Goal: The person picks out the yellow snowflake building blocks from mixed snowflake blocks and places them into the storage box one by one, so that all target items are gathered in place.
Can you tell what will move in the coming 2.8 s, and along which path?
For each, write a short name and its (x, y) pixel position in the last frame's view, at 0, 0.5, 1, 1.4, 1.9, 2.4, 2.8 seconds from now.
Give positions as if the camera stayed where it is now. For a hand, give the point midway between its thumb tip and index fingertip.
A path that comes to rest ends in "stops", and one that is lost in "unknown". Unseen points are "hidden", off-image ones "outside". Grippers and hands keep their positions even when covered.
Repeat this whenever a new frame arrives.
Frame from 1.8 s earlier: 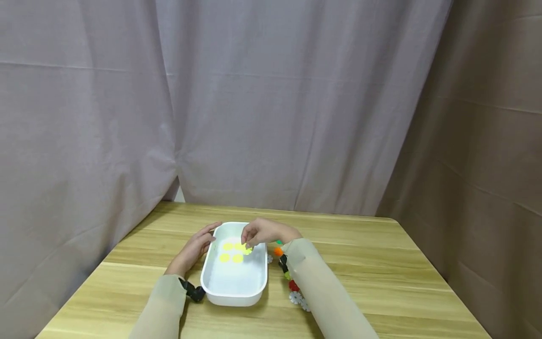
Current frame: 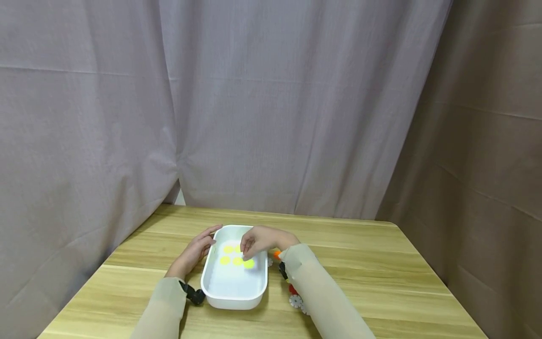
right hand: (253, 255) (253, 253) (252, 252) (250, 251) (254, 249) (260, 250) (266, 251)

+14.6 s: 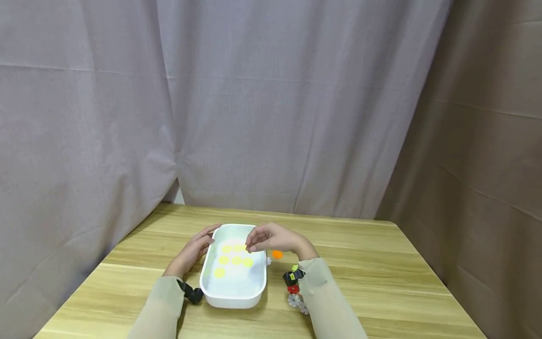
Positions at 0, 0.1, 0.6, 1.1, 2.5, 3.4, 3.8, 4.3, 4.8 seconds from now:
right hand: (259, 247) (262, 248) (281, 249) (298, 259) (307, 267) (308, 266) (307, 264) (306, 260) (304, 259)

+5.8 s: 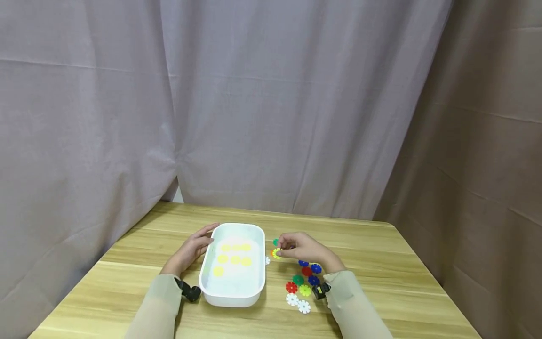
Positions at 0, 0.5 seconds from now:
yellow snowflake block: (277, 252) (263, 250)
right hand: (286, 252) (272, 249)

